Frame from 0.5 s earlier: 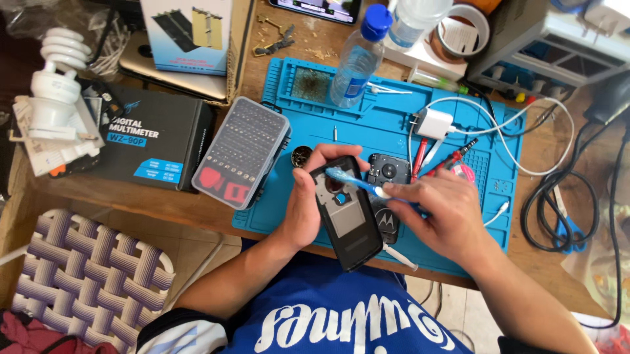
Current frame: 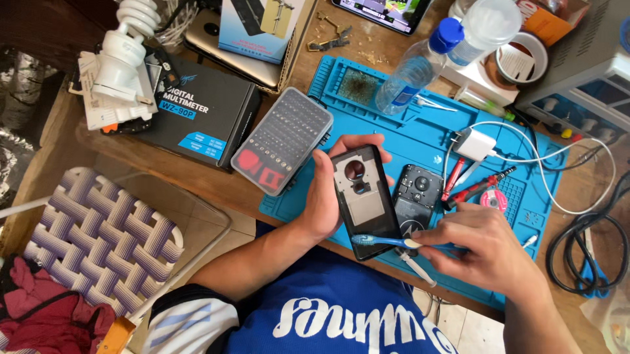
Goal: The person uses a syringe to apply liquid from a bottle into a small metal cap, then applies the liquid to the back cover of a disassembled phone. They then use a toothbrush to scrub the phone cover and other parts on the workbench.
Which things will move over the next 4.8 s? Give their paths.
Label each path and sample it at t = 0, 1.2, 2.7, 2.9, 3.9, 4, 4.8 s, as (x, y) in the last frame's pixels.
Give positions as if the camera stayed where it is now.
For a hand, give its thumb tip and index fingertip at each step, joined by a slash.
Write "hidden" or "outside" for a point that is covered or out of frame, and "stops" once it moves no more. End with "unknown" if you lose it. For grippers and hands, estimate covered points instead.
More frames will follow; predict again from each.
black phone back cover: (365, 202) (381, 220) (394, 227) (397, 234) (397, 225) (398, 227) (381, 202)
blue and white toothbrush: (408, 243) (423, 204) (433, 198) (427, 201) (430, 202) (430, 203) (443, 207)
left hand: (317, 152)/(379, 142) (341, 160)/(408, 167) (374, 194)/(416, 176) (380, 197)/(424, 187) (376, 199)/(417, 176) (377, 201)/(415, 176) (362, 174)/(392, 153)
right hand: (421, 247)/(417, 243) (432, 215)/(433, 203) (447, 201)/(453, 201) (439, 205)/(445, 203) (440, 208)/(447, 202) (438, 206)/(446, 202) (452, 210)/(459, 208)

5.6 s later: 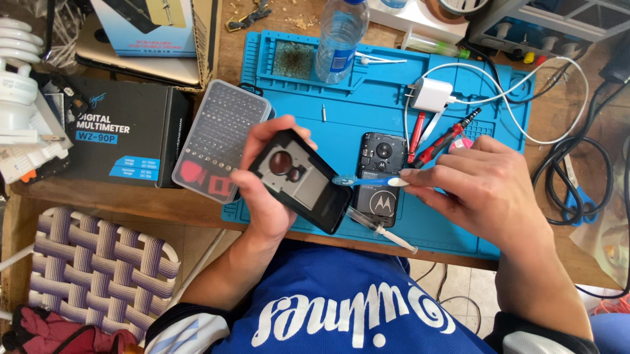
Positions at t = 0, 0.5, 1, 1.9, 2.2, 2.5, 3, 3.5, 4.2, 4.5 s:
black phone back cover: (300, 182) (280, 178) (276, 177) (302, 201) (308, 198) (306, 193) (298, 186) (291, 183) (286, 179) (280, 176)
blue and white toothbrush: (395, 182) (381, 203) (362, 212) (335, 196) (333, 206) (341, 198) (371, 170) (351, 199) (376, 178) (383, 191)
left hand: (237, 181)/(289, 125) (212, 226)/(242, 140) (218, 233)/(229, 137) (275, 262)/(271, 155) (276, 258)/(275, 153) (269, 241)/(273, 146) (242, 226)/(258, 137) (234, 229)/(256, 135) (218, 201)/(258, 128) (207, 187)/(253, 121)
right hand: (406, 183)/(410, 180) (393, 210)/(391, 200) (373, 225)/(373, 211) (345, 210)/(339, 195) (343, 213)/(338, 200) (353, 203)/(348, 193) (378, 182)/(377, 169) (361, 208)/(358, 198) (385, 181)/(390, 177) (390, 198)/(392, 193)

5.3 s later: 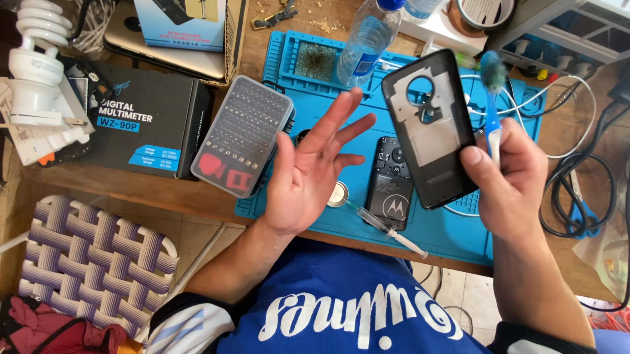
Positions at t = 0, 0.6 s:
blue and white toothbrush: (493, 123) (481, 127)
left hand: (280, 135)/(345, 100) (239, 148)/(349, 111)

